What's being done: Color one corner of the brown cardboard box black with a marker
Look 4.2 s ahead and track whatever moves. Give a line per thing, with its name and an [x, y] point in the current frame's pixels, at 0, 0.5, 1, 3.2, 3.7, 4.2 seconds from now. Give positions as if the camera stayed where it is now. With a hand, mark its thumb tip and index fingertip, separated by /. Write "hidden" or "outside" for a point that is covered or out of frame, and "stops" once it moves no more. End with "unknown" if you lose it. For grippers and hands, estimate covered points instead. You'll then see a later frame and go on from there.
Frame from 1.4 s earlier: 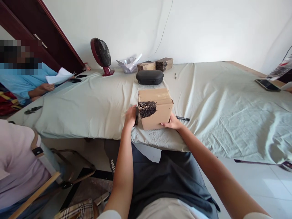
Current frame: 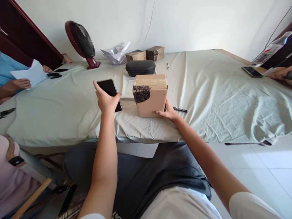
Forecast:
brown cardboard box with blackened corner: [150, 96] [149, 96] [153, 96] [151, 94] [147, 92] [143, 90]
black smartphone in clear case: [109, 95] [131, 96] [136, 101] hidden [126, 115] [126, 115]
left hand: [119, 95]/[95, 81] [143, 98]/[130, 83] [148, 101]/[133, 88] unknown
right hand: [156, 113]/[164, 90] [156, 114]/[164, 91] [156, 114]/[164, 91] [165, 100]/[157, 97] unknown

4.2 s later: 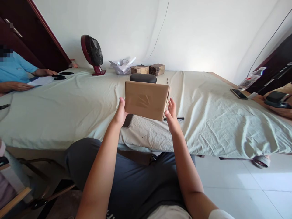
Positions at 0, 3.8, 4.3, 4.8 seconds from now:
brown cardboard box with blackened corner: [146, 100] [160, 108] [159, 104] [157, 107]
left hand: [124, 96]/[135, 100] [147, 118]/[145, 91] [144, 112]/[142, 94] [143, 106]/[142, 93]

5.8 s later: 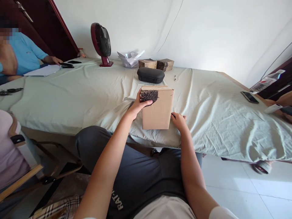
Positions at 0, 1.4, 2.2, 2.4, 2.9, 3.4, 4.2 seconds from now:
black marker pen: [180, 117] [194, 106] [163, 104] [162, 103] [165, 105] [189, 110] [176, 119]
right hand: [172, 115]/[169, 116] [186, 104]/[184, 100] [157, 99]/[157, 98] [156, 99]/[156, 97] [157, 100]/[156, 99] [185, 108]/[187, 101] [178, 121]/[176, 118]

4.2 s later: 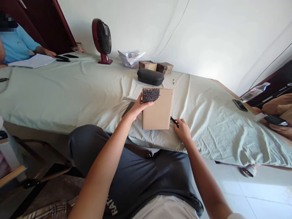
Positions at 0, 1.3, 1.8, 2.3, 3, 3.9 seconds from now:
black smartphone in clear case: [128, 109] [134, 109] [139, 105] [149, 99] [149, 100] [126, 109]
left hand: [154, 102]/[148, 92] [140, 110]/[134, 106] unknown
right hand: [176, 124]/[174, 120] [166, 118]/[168, 106] stops

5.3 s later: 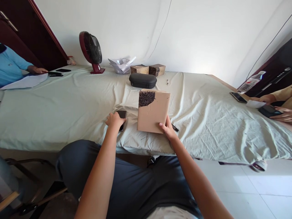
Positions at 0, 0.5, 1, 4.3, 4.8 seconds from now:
left hand: [126, 119]/[119, 115] [126, 119]/[119, 115] [123, 112]/[117, 110] unknown

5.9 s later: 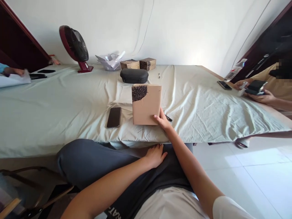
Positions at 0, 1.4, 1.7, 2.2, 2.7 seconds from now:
left hand: [167, 153]/[163, 146] [175, 178]/[172, 178] [170, 164]/[166, 163] [161, 169]/[159, 165] unknown

